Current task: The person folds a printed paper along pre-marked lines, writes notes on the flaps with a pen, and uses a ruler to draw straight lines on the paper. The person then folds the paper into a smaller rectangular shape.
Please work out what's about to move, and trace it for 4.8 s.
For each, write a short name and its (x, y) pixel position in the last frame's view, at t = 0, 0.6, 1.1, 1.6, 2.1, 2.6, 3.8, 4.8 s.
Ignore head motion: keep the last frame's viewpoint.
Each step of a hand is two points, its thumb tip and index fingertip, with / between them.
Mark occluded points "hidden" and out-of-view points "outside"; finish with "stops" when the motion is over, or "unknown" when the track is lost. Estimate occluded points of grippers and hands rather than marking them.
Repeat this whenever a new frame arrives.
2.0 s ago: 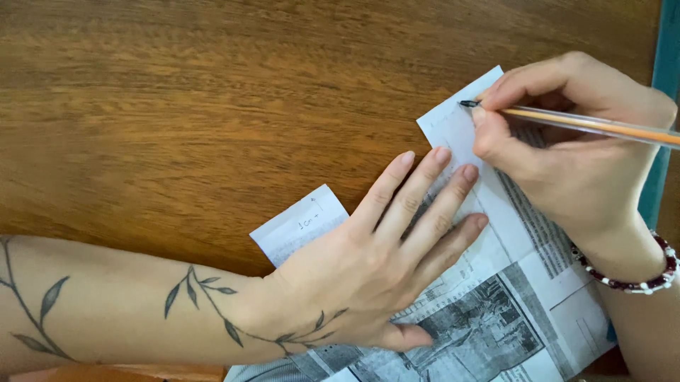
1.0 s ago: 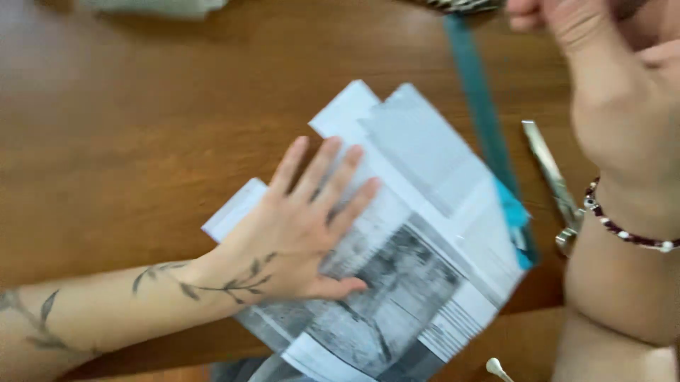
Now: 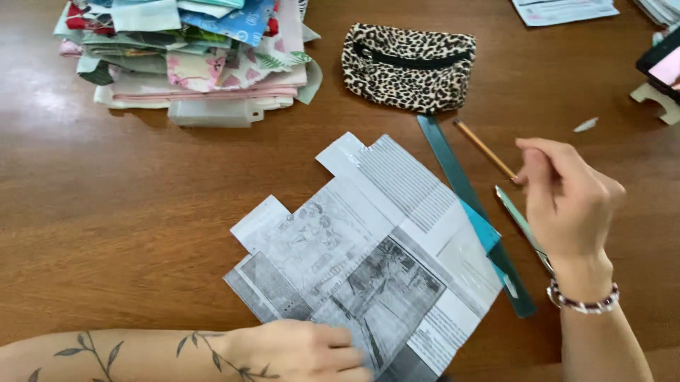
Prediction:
printed paper template: (367, 260) (355, 255) (301, 234) (302, 233) (289, 243) (286, 272) (283, 266) (285, 265)
orange ballpoint pen: (489, 154) (489, 154) (489, 154) (489, 154) (489, 154) (454, 150) (389, 201) (395, 199)
blue transparent ruler: (473, 212) (473, 212) (432, 212) (467, 194) (451, 193) stops
left hand: (354, 380)/(336, 379) (350, 374)/(395, 351) (344, 357)/(336, 284) (348, 343)/(378, 262) (351, 351)/(371, 257) (354, 337)/(362, 247) (355, 327)/(374, 244) (355, 326)/(375, 243)
right hand: (535, 148)/(523, 144) (575, 162)/(551, 164) (418, 232)/(406, 213) (458, 197)/(445, 189) (500, 174)/(507, 153) (505, 169)/(501, 159) (413, 230)/(404, 222) (422, 224)/(417, 220)

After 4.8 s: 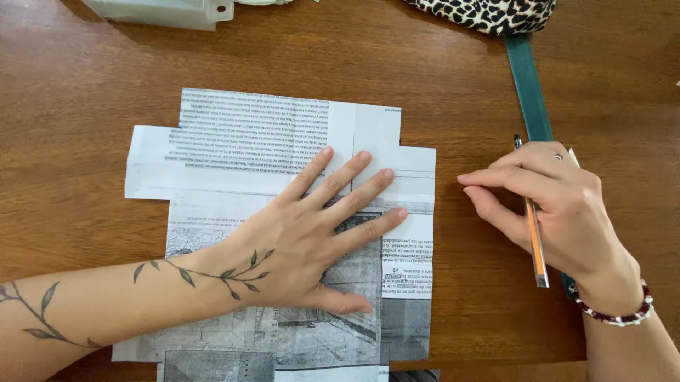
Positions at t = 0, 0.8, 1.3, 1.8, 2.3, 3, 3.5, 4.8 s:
printed paper template: (282, 239) (282, 243) (281, 243) (281, 247) (282, 247) (283, 249) (281, 255) (263, 243)
orange ballpoint pen: (531, 212) (613, 193) (594, 102) (581, 91) stops
blue transparent ruler: (538, 133) (538, 133) (538, 133) (538, 133) (557, 174) (502, 147) (487, 115) (159, 151)
left hand: (371, 315)/(408, 213) (371, 317)/(407, 214) (372, 318)/(409, 216) (372, 320)/(408, 219) (372, 319)/(408, 218) (363, 320)/(400, 215) (354, 325)/(389, 226) (300, 266)/(254, 156)
right hand: (470, 187)/(466, 181) (571, 130)/(561, 121) (604, 139)/(611, 120) (588, 144)/(611, 117) (541, 164)/(545, 128) (539, 180)/(523, 146) (521, 135)/(520, 117) (292, 158)/(270, 141)

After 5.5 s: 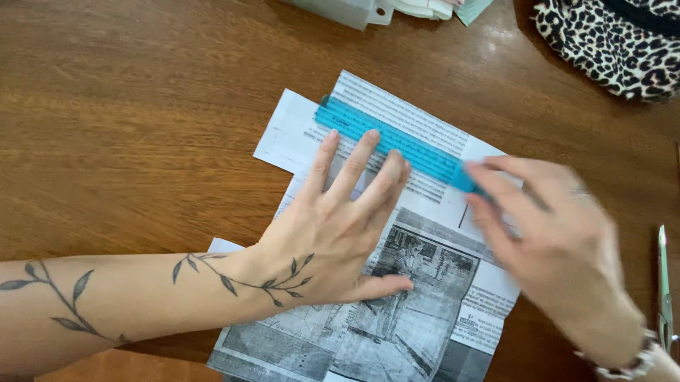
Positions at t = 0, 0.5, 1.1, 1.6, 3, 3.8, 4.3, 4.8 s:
printed paper template: (372, 244) (384, 235) stops
blue transparent ruler: (441, 167) (444, 168) (430, 173) (413, 177) (389, 168) stops
left hand: (416, 291)/(404, 168) (424, 286)/(411, 163) (426, 282)/(457, 193) (415, 293)/(428, 187) (423, 281)/(429, 181) (422, 283)/(434, 182) stops
right hand: (471, 197)/(472, 165) (542, 224)/(556, 189) (532, 227)/(526, 208) (509, 237)/(502, 216) (555, 248)/(562, 230) (556, 249)/(562, 235) stops

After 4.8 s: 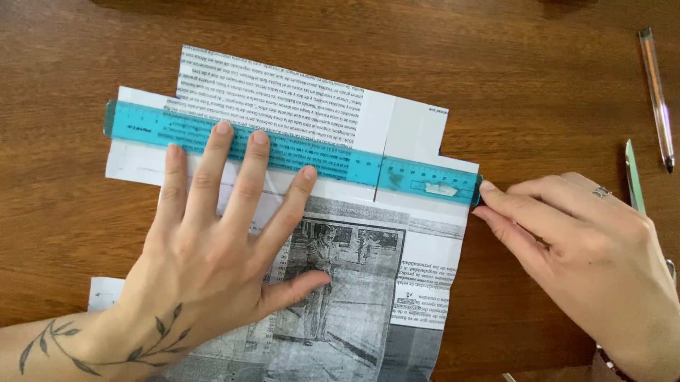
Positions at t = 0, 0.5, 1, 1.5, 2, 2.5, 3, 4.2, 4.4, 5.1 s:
printed paper template: (287, 231) (287, 231) (287, 231) (287, 231) (287, 231) (287, 231) (287, 231) (287, 231) (287, 231) (284, 247)
blue transparent ruler: (292, 155) (292, 155) (292, 155) (293, 156) (293, 157) (292, 157) (292, 157) (289, 159) (291, 164) (507, 92)
left hand: (334, 282)/(313, 170) (333, 283)/(313, 172) (333, 284)/(313, 171) (334, 284)/(313, 172) (333, 285)/(309, 171) (331, 286)/(308, 172) (332, 285)/(308, 172) (328, 287)/(308, 175) (335, 283)/(357, 225) (327, 298)/(350, 244)
right hand: (486, 208)/(488, 195) (488, 211)/(488, 196) (487, 208)/(488, 198) (485, 211)/(489, 198) (485, 212)/(487, 195) (484, 210)/(488, 198) (487, 211)/(489, 199) (463, 190)/(438, 177) (487, 178)/(458, 159) (584, 188)/(572, 154)

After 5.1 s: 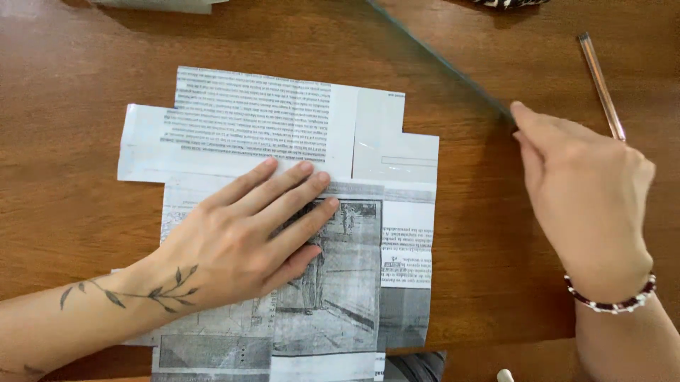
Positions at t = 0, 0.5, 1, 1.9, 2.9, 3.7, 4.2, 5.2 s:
printed paper template: (282, 223) (279, 225) (278, 226) (286, 208) (259, 212) (388, 119) (395, 117) (377, 208)
blue transparent ruler: (452, 69) (431, 70) (500, 82) stops
left hand: (321, 249)/(334, 200) (318, 252)/(333, 203) (317, 252)/(332, 203) (248, 321)/(250, 307) (251, 381)/(295, 349) (243, 121)/(256, 89) (282, 102)/(258, 120) (147, 298)/(249, 237)
right hand: (530, 137)/(514, 111) (503, 148)/(512, 115) (412, 211)/(431, 121) (418, 169)/(430, 164) (399, 149)/(393, 127) (567, 150)/(662, 56) (606, 138)/(618, 102) (577, 275)/(523, 229)

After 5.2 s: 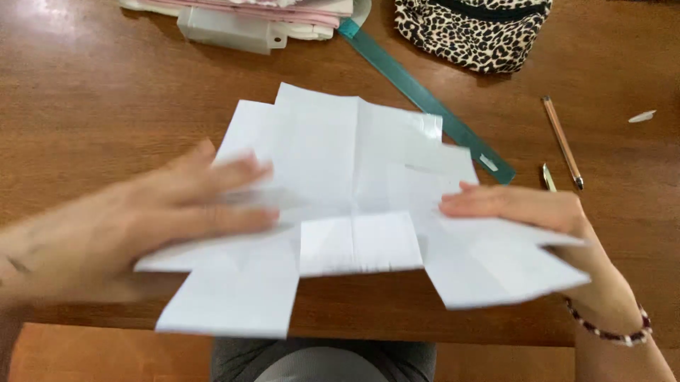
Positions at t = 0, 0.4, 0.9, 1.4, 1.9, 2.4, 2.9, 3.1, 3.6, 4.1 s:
printed paper template: (356, 207) (348, 262) (337, 263) (323, 260) (327, 267) (327, 267) (325, 266) (325, 267) (326, 267) (333, 268)
left hand: (182, 277)/(272, 215) (233, 278)/(224, 301) (246, 281)/(245, 204) (329, 345)/(351, 291) (346, 340)/(362, 285) (348, 336)/(362, 279) (349, 329)/(361, 279) (349, 331)/(361, 279) stops
right hand: (487, 234)/(453, 210) (442, 297)/(456, 317) (435, 290)/(425, 264) (431, 287)/(427, 249) (432, 287)/(429, 251) (436, 285)/(447, 253) (431, 278)/(444, 258) (432, 279)/(445, 257) (433, 280)/(449, 259) (437, 279)/(453, 256)

